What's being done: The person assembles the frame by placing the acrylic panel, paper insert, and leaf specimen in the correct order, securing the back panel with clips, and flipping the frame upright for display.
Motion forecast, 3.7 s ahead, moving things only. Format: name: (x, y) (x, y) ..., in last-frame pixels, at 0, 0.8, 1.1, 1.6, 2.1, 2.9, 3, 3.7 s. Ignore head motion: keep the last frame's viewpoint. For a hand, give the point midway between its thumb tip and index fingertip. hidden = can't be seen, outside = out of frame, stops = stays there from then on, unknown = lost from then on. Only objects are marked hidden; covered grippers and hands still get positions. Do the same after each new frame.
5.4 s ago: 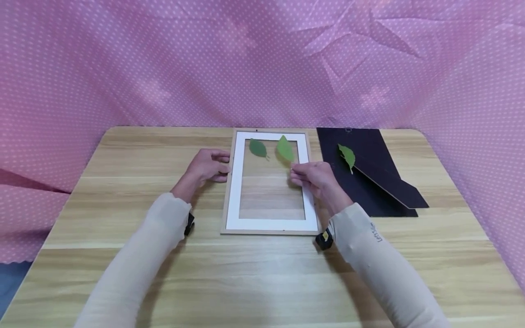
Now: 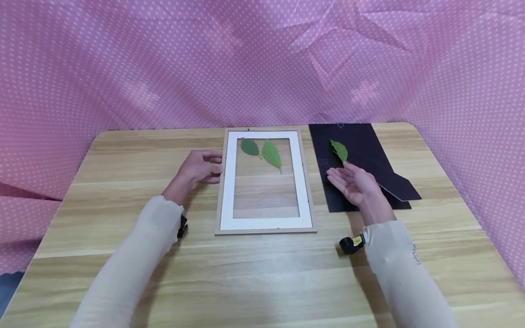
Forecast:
curled pointed green leaf: (339, 150) (339, 150) (338, 149) (339, 148) (338, 145) (336, 141) (335, 141) (327, 137)

